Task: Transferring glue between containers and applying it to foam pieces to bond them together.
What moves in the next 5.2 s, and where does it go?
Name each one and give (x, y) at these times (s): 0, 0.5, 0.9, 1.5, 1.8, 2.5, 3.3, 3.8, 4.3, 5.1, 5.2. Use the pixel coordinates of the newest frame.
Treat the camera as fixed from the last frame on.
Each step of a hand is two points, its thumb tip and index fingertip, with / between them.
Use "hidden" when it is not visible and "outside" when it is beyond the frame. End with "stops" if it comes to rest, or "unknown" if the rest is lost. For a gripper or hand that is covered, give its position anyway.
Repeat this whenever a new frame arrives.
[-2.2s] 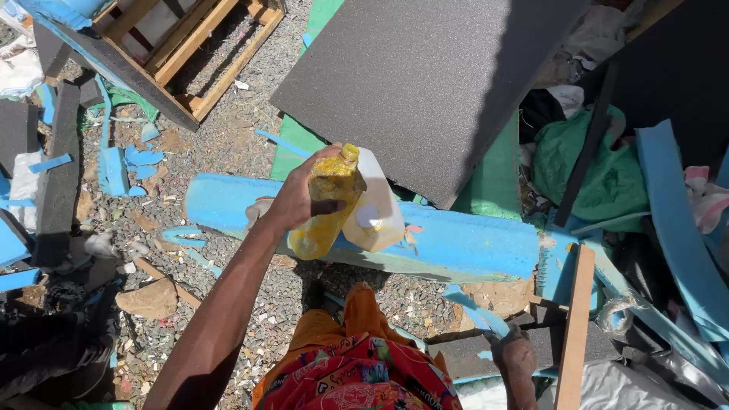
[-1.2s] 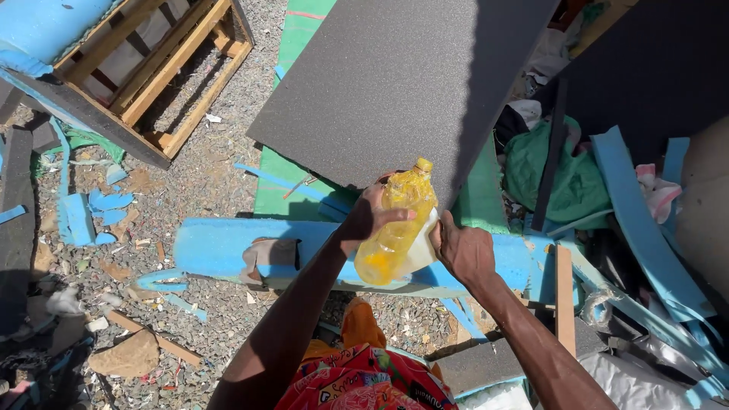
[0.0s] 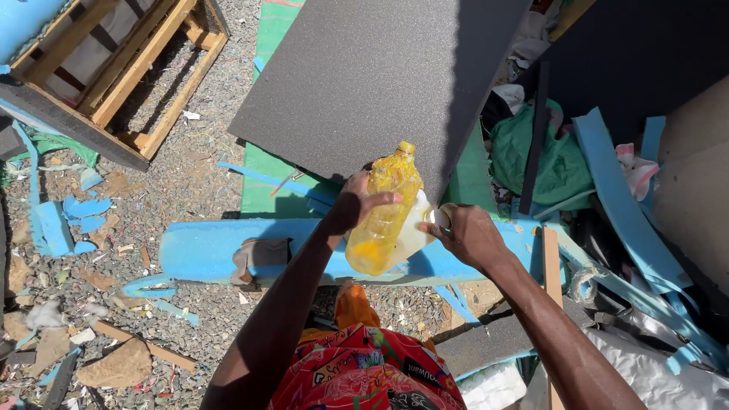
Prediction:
clear plastic bottle stained with yellow glue: (384, 211) (385, 214) (383, 217) (378, 222) (376, 225) (382, 233) (384, 237) (382, 226) stops
white plastic glue jug with handle: (412, 228) (412, 229) (412, 232) (411, 233) (412, 236) (413, 240) (412, 246) (414, 239) stops
small white screw cap: (440, 220) (435, 220) (434, 223) (468, 230) hidden hidden hidden hidden hidden hidden hidden
left hand: (408, 201)/(382, 178) (400, 207)/(377, 185) (404, 211)/(384, 181) (396, 215)/(383, 190) (410, 221)/(388, 197) (408, 233)/(393, 186) (406, 237)/(393, 183) (404, 222)/(390, 175) stops
right hand: (425, 227)/(443, 219) (432, 230)/(440, 216) (434, 234)/(439, 223) (460, 234)/(471, 219) (459, 238)/(466, 224) (423, 260)/(430, 234) (418, 264)/(432, 237) (425, 249)/(430, 219) (426, 249)/(433, 234) (432, 242)/(434, 245) (433, 244)/(436, 251)

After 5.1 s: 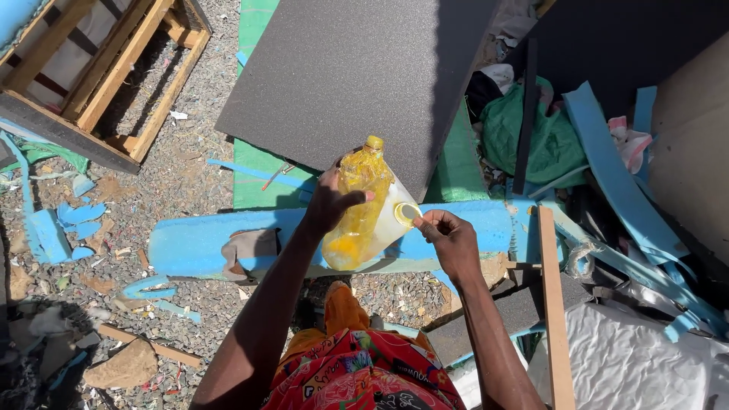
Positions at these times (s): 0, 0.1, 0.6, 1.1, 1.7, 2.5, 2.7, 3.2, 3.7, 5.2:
clear plastic bottle stained with yellow glue: (358, 205) (356, 204) (366, 212) (360, 206) (359, 217) (288, 227) (289, 238) (318, 246) (337, 233) (346, 229)
white plastic glue jug with handle: (391, 215) (390, 214) (400, 221) (395, 213) (395, 222) (357, 197) (350, 165) (345, 103) (360, 56) (366, 39)
thin white plastic seal ring: (410, 213) (410, 211) (414, 230) (478, 280) (447, 221) hidden hidden hidden hidden hidden
left hand: (381, 195)/(368, 163) (380, 196)/(367, 159) (381, 205)/(376, 161) (374, 198)/(368, 154) (381, 215)/(368, 162) (308, 237)/(287, 206) (308, 245)/(276, 205) (341, 270)/(322, 213) (358, 257)/(335, 203) (360, 255)/(343, 205)
right hand: (415, 219)/(418, 222) (414, 221)/(419, 228) (418, 245)/(421, 248) (478, 288)/(500, 259) (458, 207)/(445, 217) (378, 123)/(376, 149) (398, 80)/(401, 120) (344, 62)/(366, 107) (337, 59)/(372, 99) (343, 60)/(387, 102)

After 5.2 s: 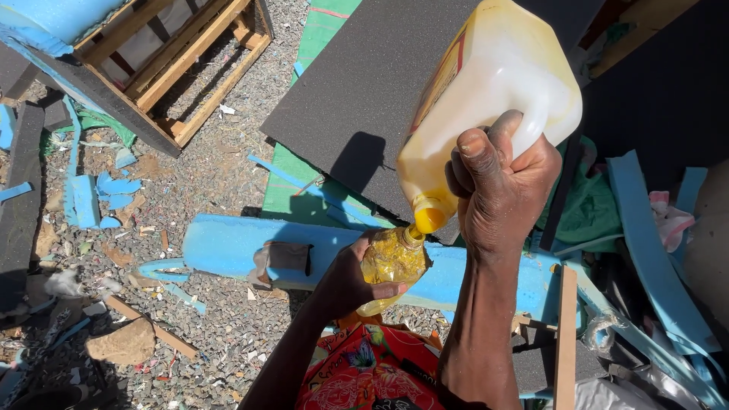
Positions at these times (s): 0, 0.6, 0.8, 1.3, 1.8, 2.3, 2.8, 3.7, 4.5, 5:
left hand: (404, 296)/(392, 241) (402, 296)/(389, 240) (400, 294)/(386, 240) (400, 288)/(387, 247) (398, 289)/(387, 245) (397, 290)/(385, 251) stops
right hand: (461, 124)/(491, 168) (458, 122)/(490, 166) (460, 120)/(491, 166) (465, 135)/(498, 169) (464, 136)/(499, 170) (465, 136)/(495, 173) (466, 136)/(496, 174) (464, 140)/(496, 178) stops

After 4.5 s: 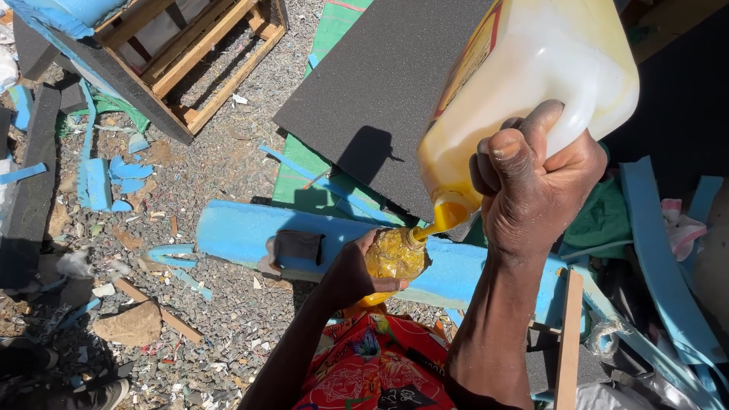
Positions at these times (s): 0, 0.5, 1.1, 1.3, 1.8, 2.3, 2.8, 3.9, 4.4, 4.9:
white plastic glue jug with handle: (529, 93) (528, 91) (531, 90) (533, 90) (532, 87) (529, 85) (528, 84) (519, 78) (521, 78) (481, 117)
left hand: (407, 288)/(397, 245) (406, 287)/(395, 241) (404, 283)/(394, 241) (405, 285)/(394, 238) (402, 286)/(394, 243) (400, 286)/(391, 242) (400, 286)/(390, 238) (398, 283)/(389, 233) (398, 280)/(390, 229) (405, 280)/(397, 229)
right hand: (505, 132)/(530, 170) (500, 130)/(529, 169) (503, 131)/(532, 167) (504, 134)/(535, 168) (508, 132)/(534, 169) (506, 136)/(532, 169) (505, 131)/(532, 165) (496, 120)/(523, 158) (493, 117)/(522, 159) (492, 93)/(512, 150)

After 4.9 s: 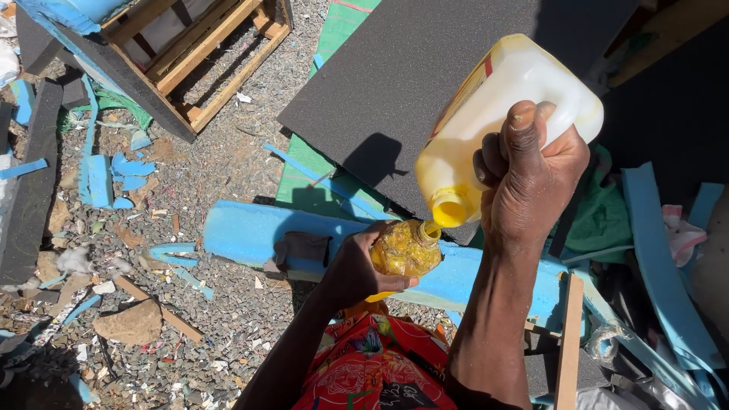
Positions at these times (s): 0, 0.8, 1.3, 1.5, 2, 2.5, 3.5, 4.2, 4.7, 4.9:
clear plastic bottle stained with yellow glue: (401, 256) (367, 262) (206, 220) (107, 260) (238, 244) (352, 241) (376, 244) (385, 247) stops
white plastic glue jug with handle: (503, 125) (465, 149) (415, 222) (417, 243) (390, 235) (402, 234) (429, 240) stops
small white screw cap: hidden hidden hidden hidden hidden (498, 256) (483, 238) (461, 242) (461, 239) (459, 236)
left hand: (417, 285)/(409, 234) (388, 276)/(378, 235) (227, 208)/(199, 209) (128, 253)/(91, 248) (252, 257)/(241, 229) (369, 257)/(370, 222) (409, 253)/(390, 210) (401, 252)/(398, 203) (406, 249)/(403, 199) (405, 247)/(402, 200)
right hand: (521, 104)/(536, 160) (451, 111)/(470, 154) (472, 147)/(472, 173) (448, 173)/(455, 189) (385, 221)/(390, 228) (425, 224)/(426, 212) (479, 245)/(474, 220) (443, 244)/(466, 236) (447, 242)/(471, 242) (454, 247)/(460, 235)

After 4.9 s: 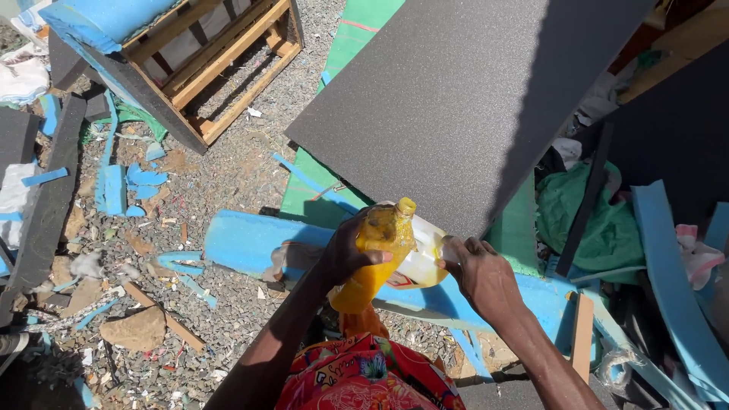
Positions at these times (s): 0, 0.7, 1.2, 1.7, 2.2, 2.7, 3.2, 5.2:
clear plastic bottle stained with yellow glue: (375, 255) (375, 259) (380, 258) (380, 256) (382, 263) (386, 265) (374, 286) (402, 273)
white plastic glue jug with handle: (415, 253) (415, 253) (415, 253) (415, 253) (415, 253) (415, 253) (412, 261) (546, 327)
small white screw cap: (448, 249) hidden hidden hidden hidden hidden (473, 285) hidden
left hand: (391, 258)/(391, 212) (389, 262)/(392, 214) (393, 258)/(396, 213) (397, 257)/(398, 214) (394, 264)/(400, 219) (402, 267)/(405, 224) (380, 295)/(395, 248) (414, 289)/(376, 296)
right hand: (444, 261)/(451, 249) (441, 263)/(448, 251) (436, 251)/(451, 246) (438, 246)/(448, 239) (441, 250)/(454, 247) (455, 247)/(466, 252) (419, 266)/(421, 261) (567, 326)/(556, 330)

